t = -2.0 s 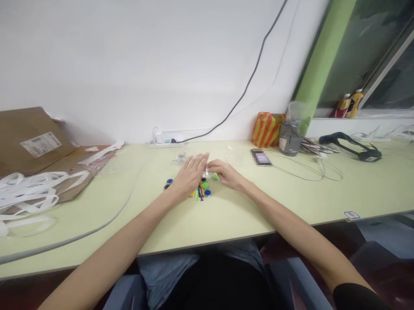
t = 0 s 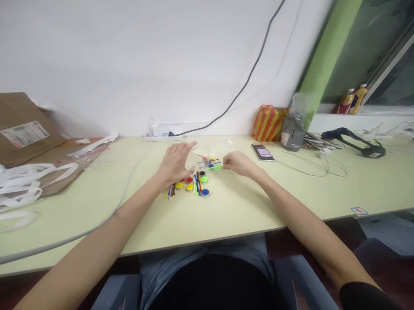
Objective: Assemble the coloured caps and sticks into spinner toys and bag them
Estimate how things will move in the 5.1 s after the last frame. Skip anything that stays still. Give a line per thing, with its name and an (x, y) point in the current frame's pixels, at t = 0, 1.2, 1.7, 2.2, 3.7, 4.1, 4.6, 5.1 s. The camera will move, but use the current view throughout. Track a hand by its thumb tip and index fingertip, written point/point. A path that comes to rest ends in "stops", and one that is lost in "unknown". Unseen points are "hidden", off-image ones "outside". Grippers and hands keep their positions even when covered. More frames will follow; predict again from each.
clear plastic bag: (201, 158) (199, 154) (184, 146) (194, 153) (191, 148) (184, 152) (199, 165) (199, 165)
green spinner toy: (217, 166) (194, 158) (178, 147) (185, 155) (188, 154) (182, 154) (185, 159) (188, 164)
blue spinner toy: (212, 165) (212, 165) (211, 167) (231, 138) (194, 152) (186, 149) (194, 156) (198, 164)
black spinner toy: hidden (206, 163) (206, 163) (206, 163) (208, 164) (227, 142) (204, 157) (190, 172)
left hand: (194, 166)/(197, 144) (187, 157)/(194, 136) (183, 151)/(181, 141) (193, 160)/(192, 144) (198, 158)/(196, 147) (186, 158)/(188, 145) (188, 163)/(196, 149) (186, 165)/(193, 150)
right hand: (224, 167)/(226, 169) (212, 153)/(203, 151) (217, 166)/(215, 168) (245, 133)/(236, 135) (216, 162)/(215, 164) (242, 136)/(236, 139) (225, 157)/(211, 152) (205, 172)/(199, 176)

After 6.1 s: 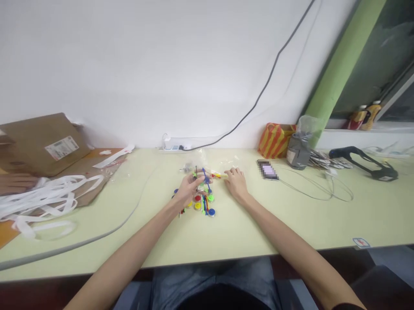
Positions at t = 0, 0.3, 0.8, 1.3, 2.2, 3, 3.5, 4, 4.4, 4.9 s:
clear plastic bag: (201, 173) (199, 169) (198, 173) (206, 180) (198, 169) (200, 170) (197, 175) (204, 181) (191, 168) (196, 171)
yellow spinner toy: (218, 176) (222, 170) (235, 171) (205, 182) (199, 171) (196, 175) (195, 178) (200, 183) (189, 174) (193, 173)
red spinner toy: (213, 176) (213, 176) (213, 176) (212, 176) (211, 175) (223, 164) (223, 175) (206, 180) (193, 165) (200, 171)
white spinner toy: (213, 171) (213, 171) (213, 171) (213, 171) (213, 171) (213, 171) (213, 171) (213, 171) (213, 171) (220, 175)
left hand: (207, 178)/(205, 171) (206, 178)/(203, 168) (199, 179)/(203, 168) (205, 183)/(210, 171) (210, 180)/(203, 163) (209, 183)/(207, 167) (199, 182)/(201, 165) (204, 185)/(209, 169) (199, 174)/(194, 162) (199, 179)/(198, 164)
right hand: (227, 179)/(225, 175) (231, 170)/(229, 174) (247, 169)/(242, 169) (218, 182)/(218, 186) (217, 180)/(215, 177) (235, 164)/(232, 161) (237, 174)/(231, 171) (216, 178)/(215, 182) (225, 174)/(220, 172) (225, 174)/(220, 171)

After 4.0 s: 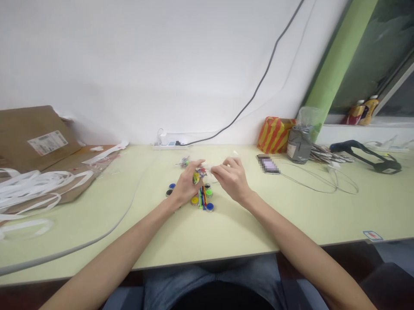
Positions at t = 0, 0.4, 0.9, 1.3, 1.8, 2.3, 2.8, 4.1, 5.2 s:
clear plastic bag: (201, 175) (187, 161) (192, 164) (193, 166) (195, 168) (199, 172) (202, 172) (204, 172) (199, 163)
yellow spinner toy: (196, 177) (185, 167) (189, 167) (190, 170) (192, 171) (195, 176) (199, 176) (201, 174) (193, 166)
red spinner toy: (202, 173) (189, 158) (197, 164) (198, 165) (200, 167) (202, 170) (206, 171) (210, 172) (207, 160)
white spinner toy: (211, 166) (211, 166) (218, 170) (218, 173) (228, 156) (212, 163) (212, 164) (208, 165) (198, 158)
left hand: (201, 179)/(206, 162) (195, 168)/(190, 155) (196, 173)/(194, 157) (196, 174)/(194, 157) (195, 177)/(196, 157) (194, 180)/(202, 160) (196, 181)/(205, 161) (204, 180)/(209, 161) (202, 169)/(194, 151)
right hand: (214, 170)/(213, 175) (223, 169)/(218, 166) (224, 168)/(218, 166) (226, 174)/(219, 173) (240, 150)/(240, 148) (223, 156)/(224, 158) (222, 158)/(223, 160) (218, 166)/(212, 162) (225, 157)/(226, 152)

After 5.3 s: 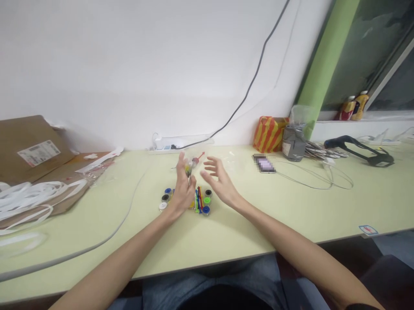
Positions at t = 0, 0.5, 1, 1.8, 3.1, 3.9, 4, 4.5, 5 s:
clear plastic bag: (192, 166) (210, 181) (208, 189) (201, 190) (201, 189) (211, 184) (213, 178) (210, 166) (213, 164)
blue spinner toy: hidden (204, 186) (202, 192) (196, 193) (195, 188) (204, 175) (205, 173) (207, 169) (209, 165)
black spinner toy: hidden (219, 190) (217, 195) (208, 202) hidden hidden hidden (217, 169) (218, 165)
yellow spinner toy: (188, 170) (216, 187) (211, 192) (205, 195) (204, 190) hidden hidden hidden hidden
red spinner toy: (196, 160) (204, 180) (198, 187) (190, 190) (190, 186) hidden hidden hidden hidden
white spinner toy: (193, 164) (200, 175) (207, 187) hidden hidden hidden hidden hidden hidden
left hand: (199, 174)/(186, 154) (200, 173)/(197, 157) (195, 169)/(205, 167) (194, 168)/(192, 159) (198, 167)/(197, 159) (201, 173)/(204, 176) (197, 171)/(201, 176) (192, 171)/(199, 180) (195, 173)/(202, 181)
right hand: (201, 172)/(206, 158) (213, 162)/(213, 172) (216, 162)/(219, 169) (211, 169)/(206, 169) (210, 164)/(209, 172) (218, 160)/(216, 167) (220, 158)/(218, 164) (211, 154)/(210, 156) (213, 155)/(213, 153)

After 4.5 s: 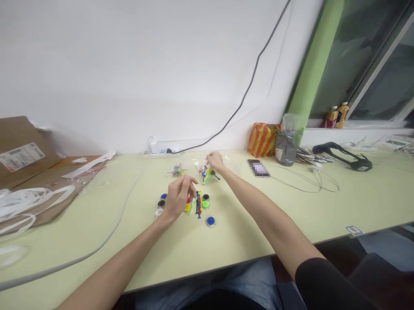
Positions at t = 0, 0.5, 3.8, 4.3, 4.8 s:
blue round cap: (211, 221) (211, 221) (211, 221) (209, 212) (207, 210)
left hand: (191, 176)/(197, 185) (193, 178)/(200, 186) (181, 269)/(197, 267) (186, 179)/(195, 173) (185, 184)/(193, 175)
right hand: (208, 158)/(206, 160) (209, 160)/(209, 157) (222, 230)/(213, 203) (201, 222)/(202, 187) (226, 169)/(227, 159)

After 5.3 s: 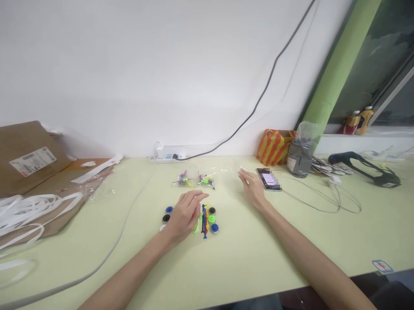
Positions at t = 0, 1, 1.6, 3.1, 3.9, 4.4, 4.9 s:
black round cap: (212, 210) (212, 209) (215, 208) (199, 195) (199, 194) (201, 196) (202, 198)
black plastic stick: (206, 220) (206, 220) (206, 220) (206, 220) (203, 210) (206, 212) (210, 199)
left hand: (199, 205)/(210, 197) (192, 203)/(206, 191) (190, 207)/(209, 193) (198, 198)/(203, 193) (199, 198)/(203, 193) (201, 200)/(205, 196) (205, 205)/(204, 200)
right hand: (241, 178)/(236, 175) (207, 210)/(205, 210) (215, 209)/(214, 210) (207, 215)/(206, 216) (206, 210)/(205, 213) (209, 208)/(207, 209) (215, 197)/(216, 197)

